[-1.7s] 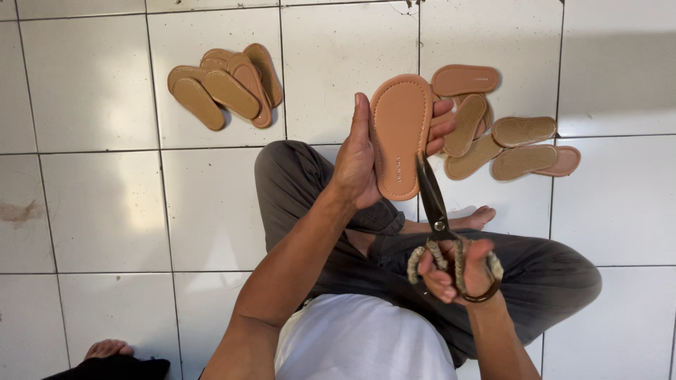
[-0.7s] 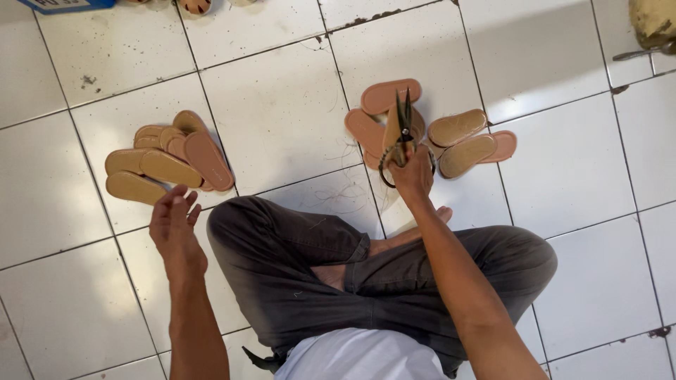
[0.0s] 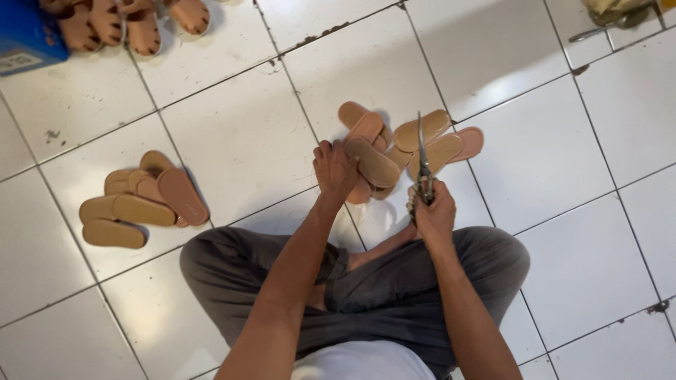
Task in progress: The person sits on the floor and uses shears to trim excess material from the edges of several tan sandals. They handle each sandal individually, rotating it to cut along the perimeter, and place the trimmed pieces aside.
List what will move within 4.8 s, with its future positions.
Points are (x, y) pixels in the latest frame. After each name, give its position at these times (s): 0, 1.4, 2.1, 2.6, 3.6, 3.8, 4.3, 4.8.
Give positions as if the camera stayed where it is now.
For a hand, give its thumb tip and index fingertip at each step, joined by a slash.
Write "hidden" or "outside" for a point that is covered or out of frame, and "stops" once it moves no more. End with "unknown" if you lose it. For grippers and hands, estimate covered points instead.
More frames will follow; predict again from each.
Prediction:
large shears with wrapped handles: (425, 176) (445, 152) (392, 250) (393, 251) (388, 247) (380, 252) (386, 242) (419, 197)
pinkish stitched sandal sole: (362, 132) (304, 203) (270, 234) (278, 242) (278, 238) (283, 236) (289, 245) (309, 242)
pinkish sandal sole with loose threads: hidden (321, 203) (296, 232) (301, 235) (294, 247) (295, 249) (296, 257) (303, 258)
tan sandal sole: hidden (346, 191) (330, 222) hidden hidden hidden hidden hidden
left hand: (362, 150)/(343, 138) (295, 161)/(327, 160) (285, 171)/(317, 179) (296, 175)/(327, 180) (287, 176)/(318, 183) (290, 174)/(317, 187) (300, 186)/(328, 186) (304, 201)/(329, 204)
right hand: (412, 186)/(416, 178) (388, 183)/(407, 171) (452, 268)/(391, 292) (450, 272)/(393, 291) (440, 270)/(388, 289) (431, 284)/(386, 289) (443, 254)/(392, 289) (396, 230)/(402, 231)

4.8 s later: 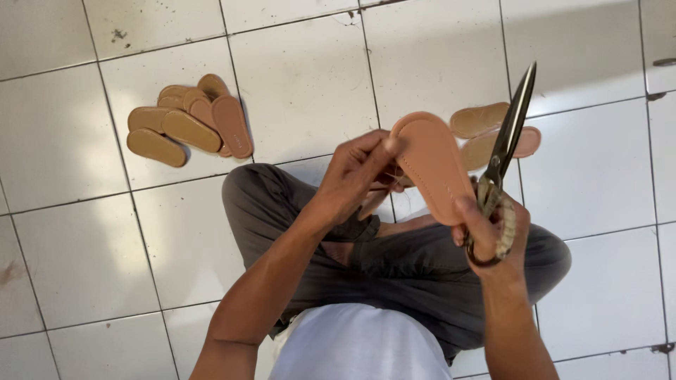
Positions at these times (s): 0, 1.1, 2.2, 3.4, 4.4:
large shears with wrapped handles: (493, 174) (466, 207) (462, 166) (481, 150) (442, 228)
pinkish stitched sandal sole: (433, 166) (415, 162) (408, 165) (225, 118) (225, 118)
pinkish stitched sandal sole: hidden hidden hidden (420, 194) (388, 141)
pinkish sandal sole with loose threads: (373, 203) (366, 207) (345, 148) stops
tan sandal sole: hidden (387, 195) (379, 150) stops
left hand: (392, 144)/(409, 156) (397, 153)/(400, 162) (389, 162)/(387, 123) (399, 212)/(407, 182) (350, 137)/(362, 143)
right hand: (461, 201)/(462, 205) (505, 223)/(453, 241) (440, 190)/(429, 188) (451, 167)/(457, 166) (469, 259)/(421, 253)

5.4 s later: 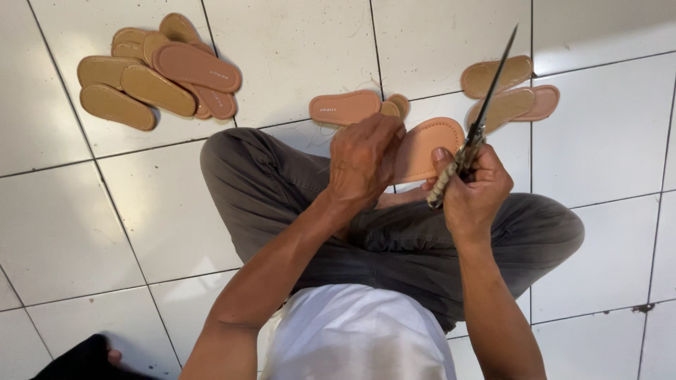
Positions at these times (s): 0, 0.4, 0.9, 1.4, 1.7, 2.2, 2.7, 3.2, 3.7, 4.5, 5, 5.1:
large shears with wrapped handles: (475, 131) (467, 133) (442, 188) (433, 192) (435, 190) (457, 191) (440, 201) (443, 203) (526, 145) (463, 216) (453, 211) (457, 209)
pinkish stitched sandal sole: (423, 150) (418, 150) (400, 140) (400, 143) (401, 143) (399, 145) (410, 156) (412, 161) (428, 189) (434, 152) (428, 155) (429, 165)
left hand: (397, 134)/(397, 131) (405, 147)/(400, 130) (390, 133)/(394, 121) (390, 135)/(396, 126) (390, 138)/(394, 128) (384, 130)/(393, 127) (394, 140)/(401, 136) (393, 147)/(401, 142) (395, 148)/(396, 149) (417, 167)/(424, 146) (411, 167)/(420, 146) (409, 175)/(417, 156)
right hand: (438, 149)/(446, 162) (433, 151)/(441, 155) (492, 216)/(421, 220) (486, 217)/(421, 227) (497, 215)/(421, 231) (521, 222)/(435, 232) (502, 227)/(423, 241) (502, 227)/(428, 243) (469, 175)/(471, 184) (539, 257)/(441, 253) (493, 260)/(435, 231) (526, 252)/(434, 240)

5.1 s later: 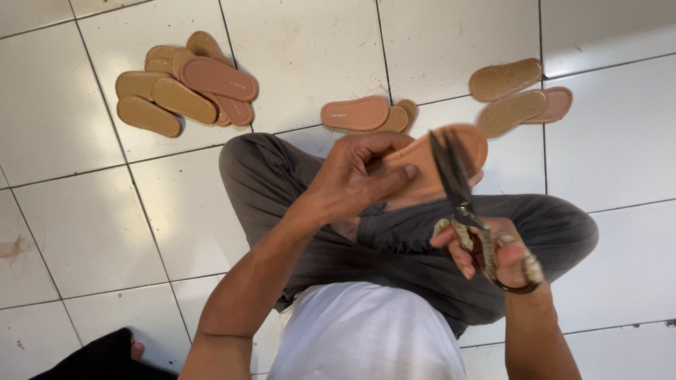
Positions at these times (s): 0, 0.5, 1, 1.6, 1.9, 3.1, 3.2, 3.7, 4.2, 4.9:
large shears with wrapped handles: (464, 210) (462, 224) (468, 219) (512, 157) (504, 145) (443, 217) (445, 218) (482, 215) (539, 133) (453, 220)
pinkish stitched sandal sole: (432, 165) (424, 157) (424, 172) (444, 176) (440, 203) (421, 116) (423, 116) (413, 112) (436, 120) (406, 83)
left hand: (413, 174)/(421, 157) (412, 168)/(410, 146) (412, 183)/(416, 161) (427, 177)/(427, 173) (415, 152)/(420, 141) (386, 131)/(390, 111) (386, 131)/(392, 114) (377, 129)/(379, 105) (408, 135)/(416, 125) (400, 124)/(409, 115)
right hand: (532, 251)/(442, 241) (540, 244)/(450, 271) (548, 235)/(459, 270) (495, 188)/(480, 192) (471, 177)/(480, 186) (512, 242)/(425, 261) (512, 242)/(424, 260) (538, 245)/(454, 252) (483, 158)/(483, 162) (528, 248)/(433, 264)

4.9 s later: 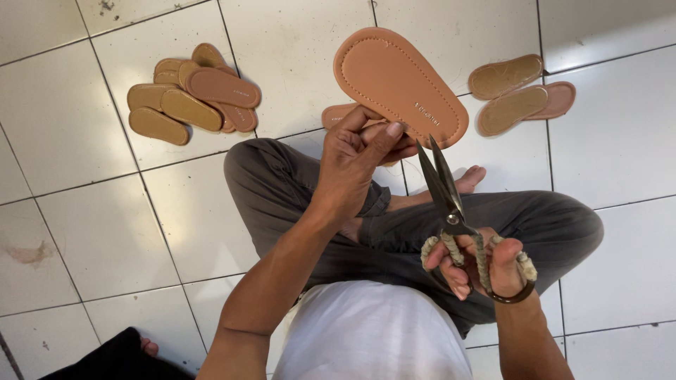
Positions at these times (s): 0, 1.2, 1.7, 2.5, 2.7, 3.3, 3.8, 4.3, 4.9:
large shears with wrapped handles: (453, 220) (519, 116) (476, 171) (468, 150) (488, 128) (489, 146) (472, 235) (469, 239) (471, 242)
pinkish stitched sandal sole: (400, 87) (387, 96) (373, 73) (393, 71) (404, 115) (425, 162) (393, 148) (393, 153) (390, 154)
left hand: (394, 127)/(404, 118) (398, 157)/(406, 143) (379, 92)/(369, 44) (379, 90)/(388, 75) (382, 140)/(396, 115) (410, 178)/(418, 150) (379, 156)/(386, 121) (380, 165)/(393, 122) (377, 165)/(393, 123)
right hand: (527, 246)/(435, 264) (468, 148)/(466, 152) (455, 176)/(454, 195) (446, 169)/(445, 166) (465, 154)/(453, 150) (444, 171)/(452, 163) (555, 273)/(449, 273) (549, 273)/(452, 281) (553, 272)/(455, 283)

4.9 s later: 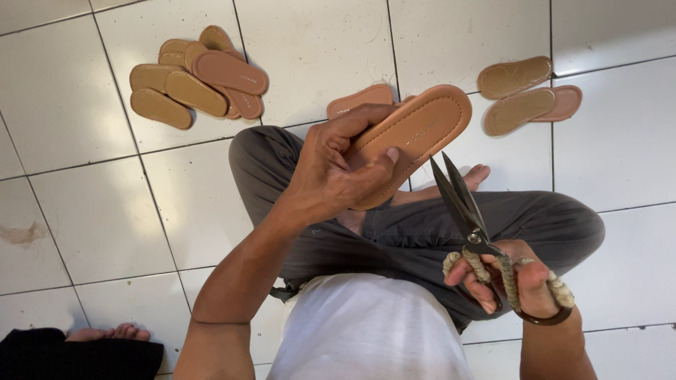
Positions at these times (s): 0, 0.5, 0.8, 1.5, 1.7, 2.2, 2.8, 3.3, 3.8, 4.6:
large shears with wrapped handles: (475, 239) (470, 235) (481, 228) (489, 193) (502, 192) (499, 201) (464, 222) (462, 220) (490, 148) (515, 133)
pinkish stitched sandal sole: (407, 145) (406, 147) (410, 147) (399, 155) (400, 152) (399, 157) (408, 128) (411, 139) (425, 130) (441, 125)
left hand: (391, 156)/(410, 114) (393, 155)/(404, 118) (390, 155)/(400, 121) (390, 147)/(411, 122) (390, 143)/(414, 122) (395, 143)/(417, 130) (394, 135)/(397, 109) (397, 146)/(400, 120) (397, 139)/(412, 131) (372, 142)/(379, 123)
right hand: (557, 270)/(456, 279) (551, 265)/(448, 274) (552, 266)/(458, 269) (465, 233)/(532, 185) (478, 224)/(541, 177) (489, 236)/(543, 200) (543, 247)/(445, 262) (529, 250)/(445, 259) (451, 183)/(452, 181) (474, 172)/(471, 176)

